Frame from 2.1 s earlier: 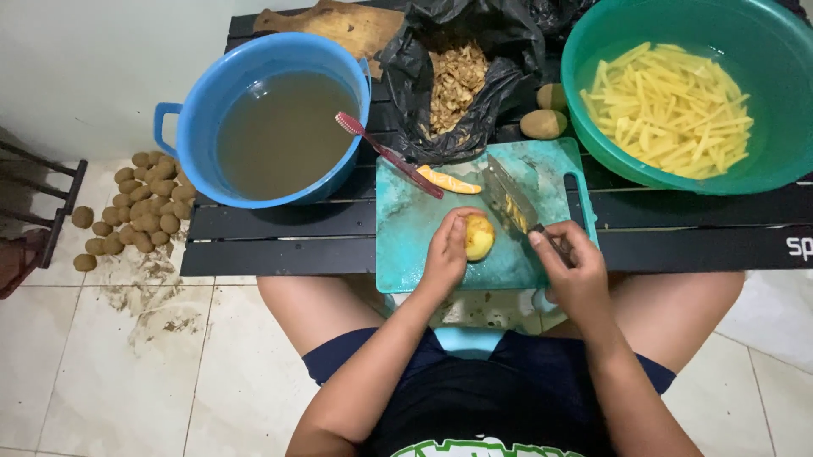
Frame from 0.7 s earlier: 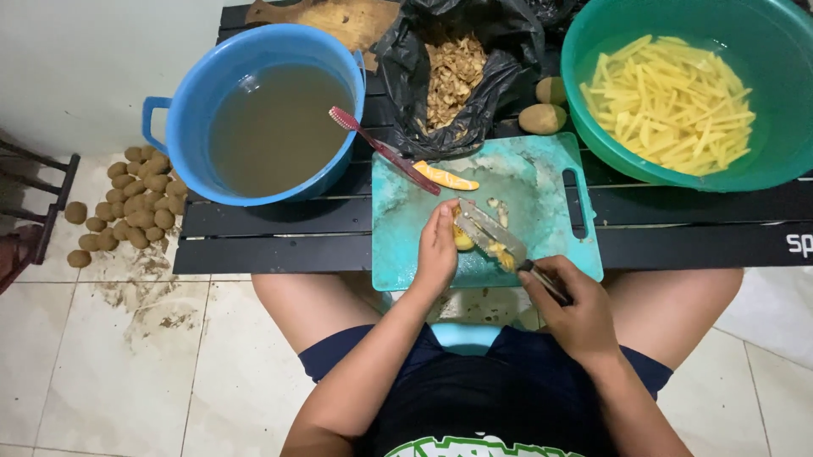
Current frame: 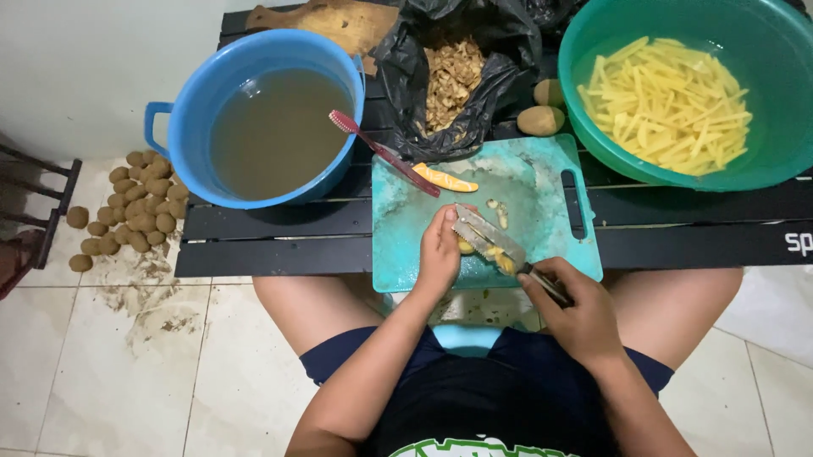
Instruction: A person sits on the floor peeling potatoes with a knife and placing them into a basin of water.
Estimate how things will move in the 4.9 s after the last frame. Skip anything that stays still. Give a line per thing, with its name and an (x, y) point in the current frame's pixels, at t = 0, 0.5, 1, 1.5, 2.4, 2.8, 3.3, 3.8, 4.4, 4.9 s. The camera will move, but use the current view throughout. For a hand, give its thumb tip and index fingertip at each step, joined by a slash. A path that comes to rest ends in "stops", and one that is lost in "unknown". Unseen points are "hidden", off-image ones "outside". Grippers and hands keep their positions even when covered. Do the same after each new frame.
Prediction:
partly peeled yellow potato: (465, 240) (468, 236) (459, 223) (444, 211) (441, 215) (447, 216) (453, 225) (452, 217) (465, 228) (451, 211)
black-handled peeling knife: (511, 253) (501, 236) (511, 227) (487, 251) (470, 261) (470, 254) (498, 219) (477, 249) (493, 202) (489, 260)
left hand: (448, 210)/(472, 205) (445, 215)/(467, 214) (432, 204)/(457, 198) (424, 196)/(440, 200) (410, 195)/(453, 202) (422, 200)/(451, 205) (430, 201)/(457, 204) (424, 199)/(449, 199) (442, 203)/(464, 203) (427, 199)/(445, 197)
right hand: (524, 274)/(528, 281) (510, 256)/(518, 264) (524, 248)/(525, 255) (501, 270)/(502, 278) (482, 280)/(488, 277) (479, 272)/(487, 279) (511, 242)/(513, 247) (484, 265)/(493, 275) (504, 225)/(513, 229) (500, 276)/(507, 282)

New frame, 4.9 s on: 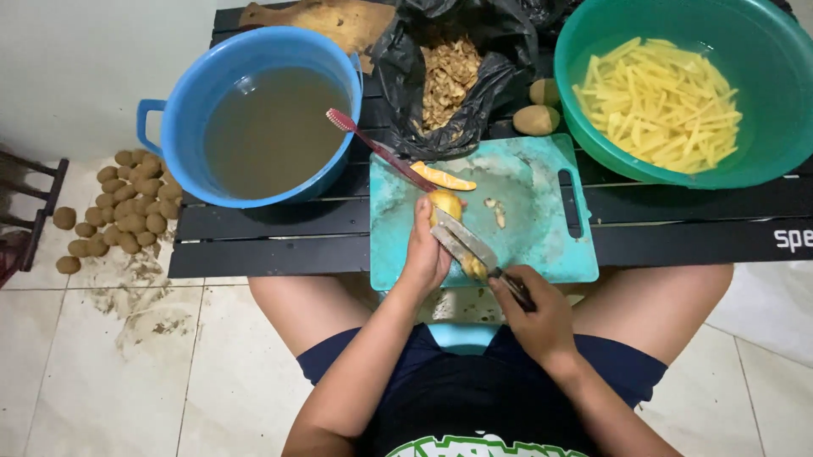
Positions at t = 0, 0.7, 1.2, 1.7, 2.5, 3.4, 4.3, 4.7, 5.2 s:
partly peeled yellow potato: (445, 211) (448, 220) (450, 229) (460, 220) (454, 228) (452, 215) (447, 216) (461, 223) (457, 221)
black-handled peeling knife: (483, 259) (478, 250) (479, 229) (503, 194) (485, 231) (506, 227) (476, 237) (511, 203) (492, 245)
left hand: (420, 199)/(439, 197) (426, 201)/(444, 194) (432, 205)/(450, 204) (441, 203)/(460, 195) (430, 202)/(453, 203) (439, 201)/(451, 193) (429, 205)/(450, 209) (447, 209)/(461, 195) (437, 207)/(447, 207)
right hand: (494, 275)/(501, 280) (488, 265)/(493, 272) (488, 246)/(496, 251) (511, 215)/(520, 218) (493, 248)/(503, 247) (520, 246)/(524, 257) (488, 255)/(498, 260) (524, 222)/(531, 227) (504, 262)/(513, 270)

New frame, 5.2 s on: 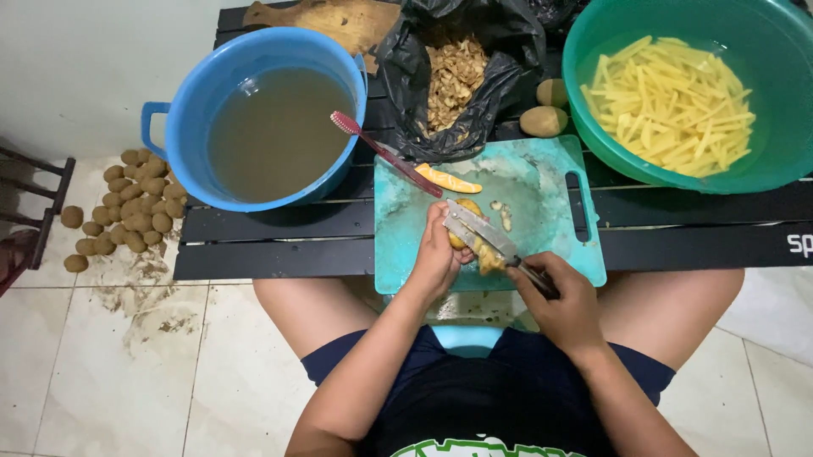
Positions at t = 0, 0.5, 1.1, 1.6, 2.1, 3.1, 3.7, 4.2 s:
black-handled peeling knife: (499, 249) (493, 250) (493, 239) (526, 224) (498, 255) (505, 246) (503, 226) (530, 227)
left hand: (444, 209)/(454, 209) (444, 205)/(459, 200) (446, 206)/(455, 204) (447, 205)/(465, 200) (444, 202)/(452, 198) (452, 211)/(460, 200) (456, 215)/(459, 195) (483, 239)/(471, 204)
right hand: (512, 266)/(520, 274) (502, 270)/(514, 276) (504, 258)/(511, 267) (535, 241)/(542, 246) (507, 269)/(519, 274) (521, 264)/(531, 275) (515, 240)/(524, 256) (538, 243)/(548, 254)

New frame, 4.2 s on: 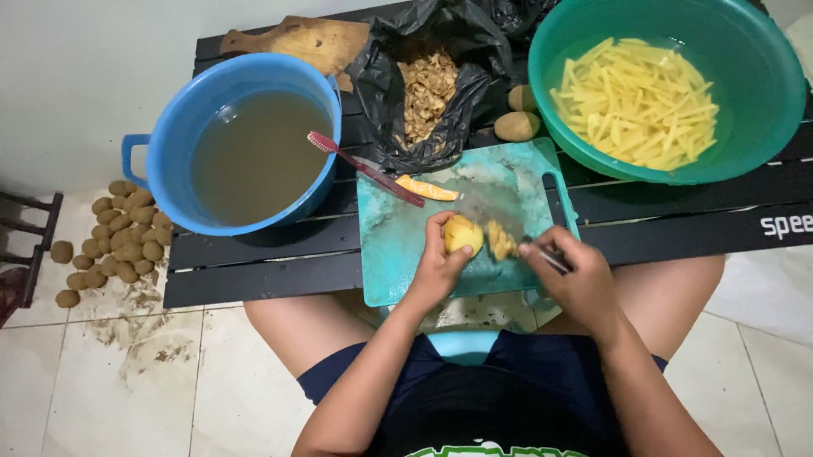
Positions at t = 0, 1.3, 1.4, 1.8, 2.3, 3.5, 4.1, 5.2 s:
partly peeled yellow potato: (462, 236) (455, 241) (457, 242) (482, 249) (455, 244) (455, 242) (464, 233) (448, 226)
black-handled peeling knife: (512, 235) (505, 251) (505, 248) (511, 224) (502, 251) (499, 247) (517, 219) (519, 235)
left hand: (468, 248)/(455, 214) (469, 250)/(456, 217) (472, 251)/(458, 219) (489, 271)/(480, 231) (473, 253)/(454, 223) (475, 251)/(454, 223) (478, 251)/(458, 216) (440, 230)/(447, 204)
right hand: (521, 250)/(532, 260) (521, 267)/(532, 276) (521, 270)/(535, 275) (527, 241)/(540, 245) (521, 267)/(530, 280) (512, 264)/(528, 282) (526, 239)/(534, 249) (526, 258)/(536, 268)

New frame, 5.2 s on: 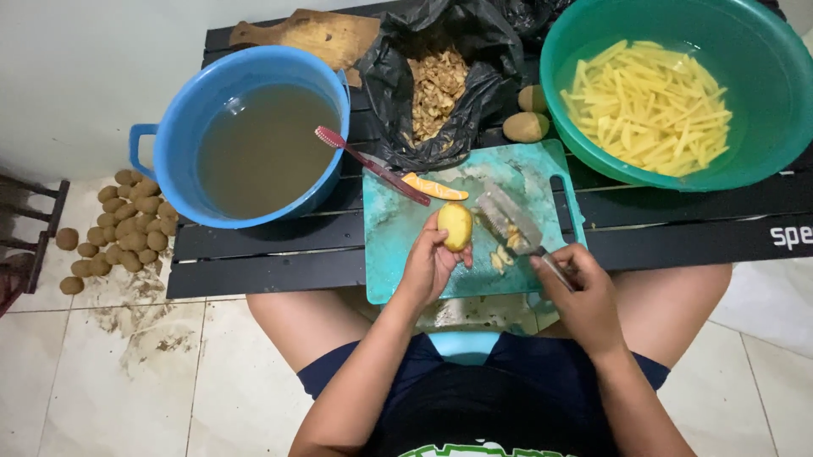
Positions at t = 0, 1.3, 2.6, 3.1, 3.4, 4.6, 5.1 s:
partly peeled yellow potato: (453, 226) (462, 240) (449, 226) (454, 232) (441, 223) (449, 228) (469, 234)
black-handled peeling knife: (525, 237) (490, 212) (473, 254) (490, 212) (493, 239) (483, 254) (517, 211)
left hand: (445, 230)/(453, 204) (443, 217)/(469, 214) (421, 208)/(455, 218) (431, 212)/(459, 209) (414, 210)/(442, 204) (425, 212)/(452, 217) (448, 220)/(468, 208)
right hand: (531, 260)/(541, 271) (502, 235)/(510, 237) (485, 273)/(492, 270) (498, 233)/(509, 229) (501, 262)/(513, 250) (498, 273)/(504, 268) (529, 236)/(532, 236)

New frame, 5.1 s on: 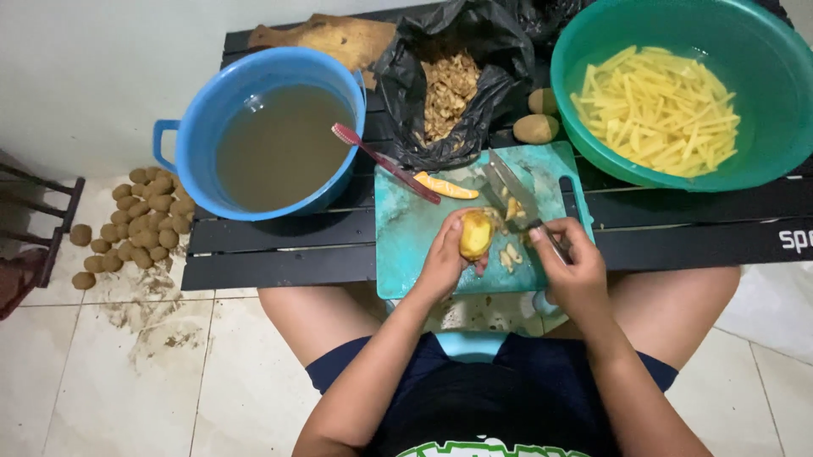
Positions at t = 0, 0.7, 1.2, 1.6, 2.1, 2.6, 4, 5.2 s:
partly peeled yellow potato: (475, 234) (461, 238) (463, 234) (465, 240) (468, 231) (471, 240) (466, 229) (462, 245)
black-handled peeling knife: (523, 211) (495, 246) (511, 245) (502, 243) (520, 241) (508, 243) (519, 245) (487, 246)
left hand: (455, 219)/(475, 208) (446, 221)/(460, 208) (447, 220)/(461, 203) (448, 222)/(465, 209) (449, 222)/(464, 206) (454, 225)/(471, 209) (443, 216)/(466, 208) (443, 220)/(459, 212)
right hand: (535, 236)/(538, 235) (504, 269)/(515, 268) (519, 268)/(526, 263) (512, 264)/(518, 261) (530, 262)/(534, 259) (516, 264)/(523, 263) (526, 267)/(534, 264) (497, 264)/(505, 269)

